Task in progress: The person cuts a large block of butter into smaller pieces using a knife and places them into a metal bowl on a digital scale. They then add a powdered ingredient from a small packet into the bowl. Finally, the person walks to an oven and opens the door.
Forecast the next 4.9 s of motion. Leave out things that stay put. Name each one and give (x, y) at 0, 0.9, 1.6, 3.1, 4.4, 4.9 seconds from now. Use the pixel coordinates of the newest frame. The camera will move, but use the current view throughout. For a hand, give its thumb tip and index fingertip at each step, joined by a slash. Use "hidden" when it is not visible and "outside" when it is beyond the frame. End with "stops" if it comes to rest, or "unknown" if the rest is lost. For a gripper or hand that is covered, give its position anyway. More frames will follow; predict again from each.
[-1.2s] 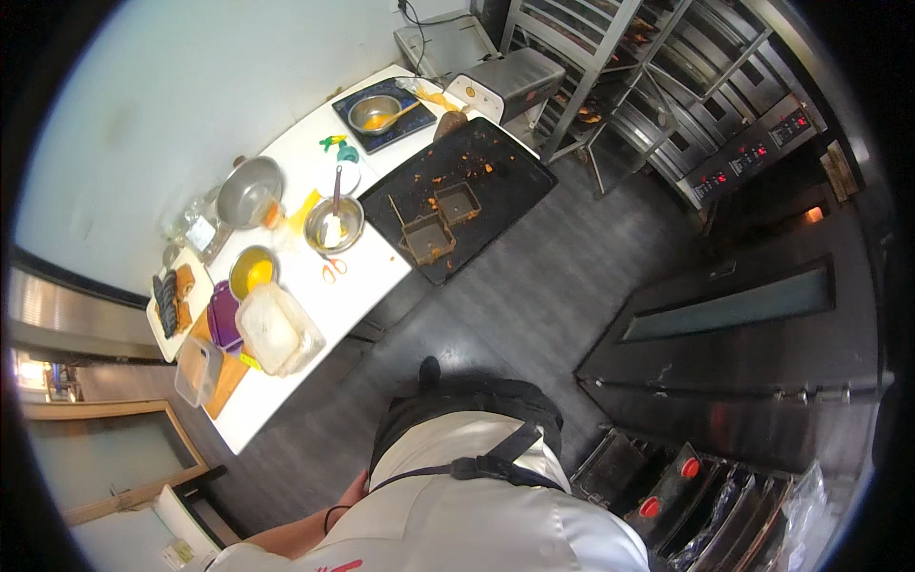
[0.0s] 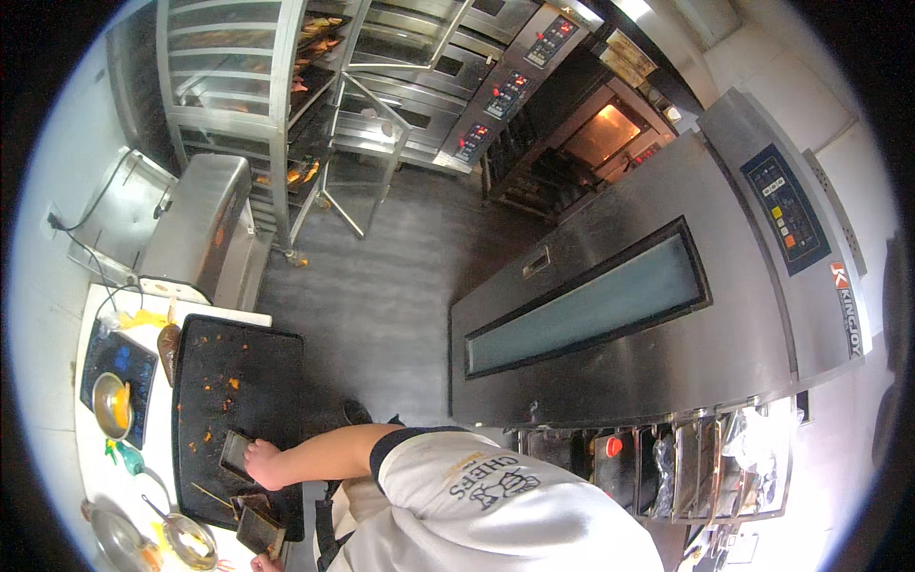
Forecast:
square dark metal baking tin: (239, 455) (241, 462) (408, 248) hidden (580, 175) (580, 175)
square dark metal baking tin: (260, 531) hidden (357, 226) (552, 170) (568, 168) (568, 168)
left hand: (253, 545)/(256, 548) (223, 508)/(222, 505) (314, 244)/(309, 250) (531, 177)/(528, 179) (550, 242)/(542, 243) (548, 259)/(540, 262)
right hand: (269, 480)/(261, 466) (246, 488)/(246, 483) (403, 253)/(408, 256) (568, 183)/(568, 187) (628, 174)/(631, 178) (628, 173)/(631, 177)

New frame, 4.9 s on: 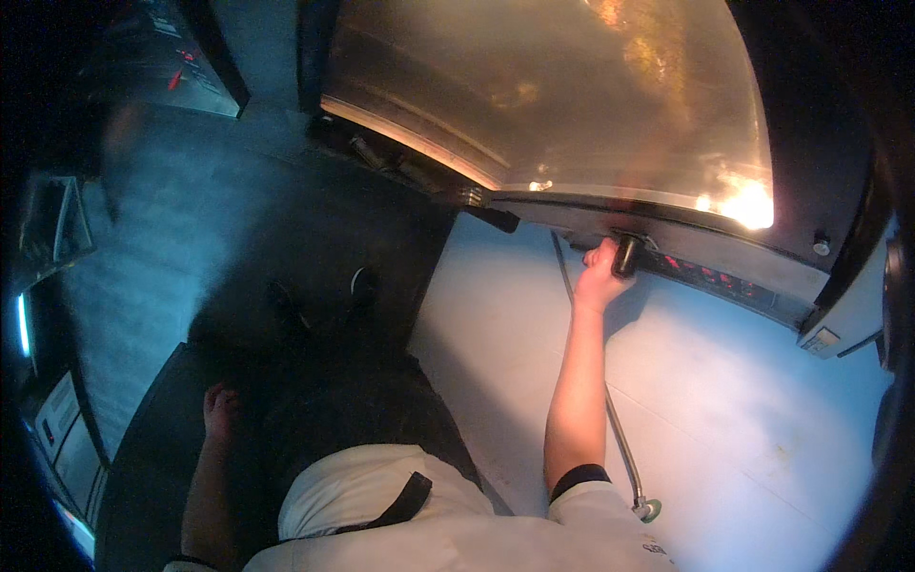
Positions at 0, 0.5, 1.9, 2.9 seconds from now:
left hand: (227, 387)/(224, 377) (245, 358)/(243, 346) (285, 441)/(285, 404) (303, 396)/(338, 385)
right hand: (606, 238)/(603, 256) (580, 237)/(577, 240) (392, 379)/(392, 358) (354, 347)/(350, 332)

